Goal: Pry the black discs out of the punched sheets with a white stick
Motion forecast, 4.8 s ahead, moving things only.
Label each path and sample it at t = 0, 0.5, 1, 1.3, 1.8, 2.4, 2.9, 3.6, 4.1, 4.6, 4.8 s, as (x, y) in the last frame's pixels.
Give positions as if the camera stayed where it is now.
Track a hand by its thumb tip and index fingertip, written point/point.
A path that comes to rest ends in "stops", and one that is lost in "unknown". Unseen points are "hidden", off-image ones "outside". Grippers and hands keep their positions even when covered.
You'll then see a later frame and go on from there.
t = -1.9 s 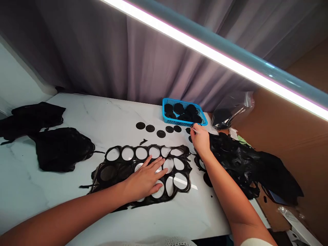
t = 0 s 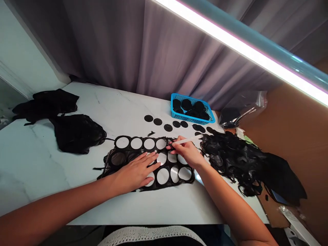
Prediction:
white stick: (186, 141) (176, 163) (181, 161) (203, 144) (180, 182) (184, 184) (180, 166) (160, 206) (178, 143) (163, 162) (162, 164)
bunch of thin black rings: (171, 143) (175, 144) (179, 145) (181, 146) (166, 170) (173, 162) (163, 169) (152, 176) (163, 145) (148, 160) (148, 160)
left hand: (152, 176)/(162, 165) (150, 182)/(163, 169) (150, 182)/(162, 170) (152, 177)/(163, 165) (147, 197)/(162, 186) (146, 197)/(161, 187) (135, 197)/(149, 187) (132, 200)/(147, 191) (136, 197)/(147, 186) (138, 192)/(149, 183) (138, 192)/(149, 183)
right hand: (171, 144)/(177, 146) (164, 164)/(166, 169) (178, 151)/(177, 156) (186, 143)/(191, 148) (166, 183)/(171, 188) (180, 170)/(177, 172) (163, 170)/(167, 173) (148, 191)/(148, 198) (164, 148)/(169, 152) (150, 166)/(155, 170) (150, 166)/(153, 171)

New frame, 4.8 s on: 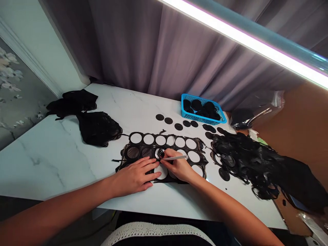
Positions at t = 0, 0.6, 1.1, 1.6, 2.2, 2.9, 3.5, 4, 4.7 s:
white stick: (174, 158) (197, 123) (172, 138) (171, 146) (214, 120) (192, 87) (207, 92) (201, 136) (185, 141)
punched black sheet: (161, 158) (161, 158) (161, 158) (161, 158) (161, 158) (157, 150) (173, 156) (179, 157) (179, 157)
bunch of thin black rings: (161, 154) (184, 121) (161, 137) (160, 138) (192, 127) (185, 101) (193, 102) hidden hidden
left hand: (152, 183)/(162, 175) (151, 182)/(161, 174) (155, 166)/(161, 156) (155, 165)/(161, 157) (161, 155)/(168, 152) (195, 147)/(197, 149) (230, 162)/(229, 158) (177, 164)/(184, 153) (167, 170)/(174, 156)
right hand: (163, 160)/(166, 164) (182, 122)/(187, 126) (161, 144)/(167, 145) (161, 147)/(164, 150) (198, 123)/(203, 125) (184, 92)/(185, 89) (196, 100)/(198, 100) (188, 136)/(191, 139) (174, 144)/(178, 146)

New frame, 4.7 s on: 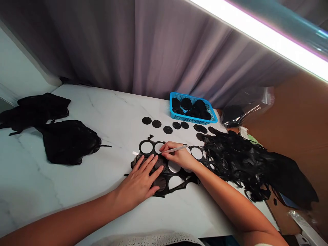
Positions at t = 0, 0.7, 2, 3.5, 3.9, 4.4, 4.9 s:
white stick: (175, 150) (175, 155) (161, 151) (207, 128) (190, 95) (185, 104) (176, 158)
left hand: (156, 184)/(163, 168) (156, 185)/(163, 168) (149, 181)/(150, 165) (143, 136)/(145, 138) (143, 138)/(142, 141) (146, 136)/(145, 138) (151, 187)/(158, 170)
right hand: (163, 154)/(167, 156) (163, 155)/(167, 158) (150, 155)/(151, 156) (191, 134)/(196, 135) (184, 103)/(186, 103) (176, 109)/(179, 109) (162, 165)/(166, 168)

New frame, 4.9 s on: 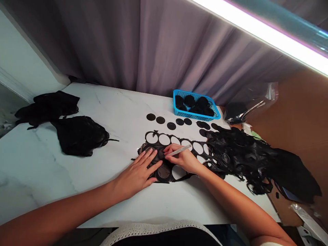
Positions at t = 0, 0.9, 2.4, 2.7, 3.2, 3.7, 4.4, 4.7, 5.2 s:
white stick: (179, 151) (177, 153) (161, 149) (169, 138) (165, 167) (161, 170) (192, 146) (181, 170) (178, 171)
left hand: (156, 178)/(162, 162) (155, 177)/(163, 162) (145, 179)/(150, 163) (144, 178)/(150, 162) (138, 194)/(148, 180) (136, 196)/(148, 183) (136, 193)/(147, 183) (152, 195)/(161, 179) (152, 196)/(162, 181)
right hand: (166, 158)/(170, 160) (165, 160)/(168, 163) (151, 158)/(153, 160) (166, 137)/(164, 140) (152, 175)/(155, 178) (150, 178)/(154, 181) (180, 143)/(181, 146) (167, 175)/(169, 179) (165, 176)/(171, 181)

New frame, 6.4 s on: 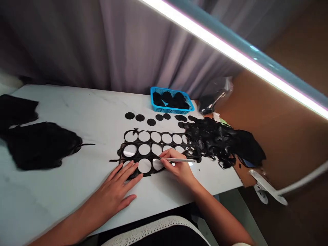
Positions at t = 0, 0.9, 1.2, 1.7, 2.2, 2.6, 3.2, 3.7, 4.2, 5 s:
white stick: (178, 160) (188, 164) (164, 174) (159, 186) (167, 142) (159, 152) (168, 122) (145, 153) (144, 160) (150, 156)
bunch of thin black rings: hidden hidden hidden hidden hidden (147, 153) (137, 154) (128, 155) (129, 156) (138, 155)
left hand: (136, 191)/(144, 176) (136, 190)/(144, 177) (135, 192)/(144, 177) (135, 194)/(144, 178) (141, 195)/(146, 176) (144, 193)/(148, 172) (142, 194)/(149, 173) (129, 186)/(132, 173) (130, 187)/(133, 173) (125, 193)/(129, 181)
right hand: (162, 159)/(164, 164) (170, 161)/(171, 166) (150, 176)/(154, 180) (148, 181)/(145, 184) (156, 146)/(159, 149) (148, 156)/(149, 159) (163, 124)/(162, 126) (133, 158)/(135, 162) (133, 162)/(133, 166) (134, 165)/(139, 169)

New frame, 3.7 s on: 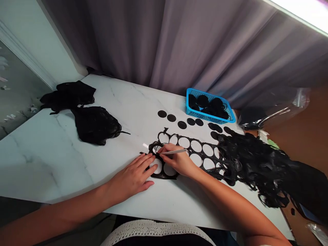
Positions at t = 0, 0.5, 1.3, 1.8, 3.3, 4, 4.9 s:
white stick: (173, 152) (171, 159) (180, 158) (172, 172) (206, 147) (324, 170) (287, 159)
bunch of thin black rings: (157, 149) (157, 150) (168, 152) (159, 163) (188, 136) (198, 86) hidden
left hand: (151, 179)/(157, 167) (152, 180)/(158, 167) (148, 184)/(153, 174) (146, 183)/(153, 174) (184, 125)/(191, 132) (208, 82)/(204, 81) (172, 91)/(170, 88)
right hand: (161, 154)/(163, 158) (160, 157)/(158, 161) (163, 162)/(166, 167) (160, 172)/(161, 177) (193, 149)/(192, 150) (297, 148)/(290, 152) (266, 150)/(266, 152)

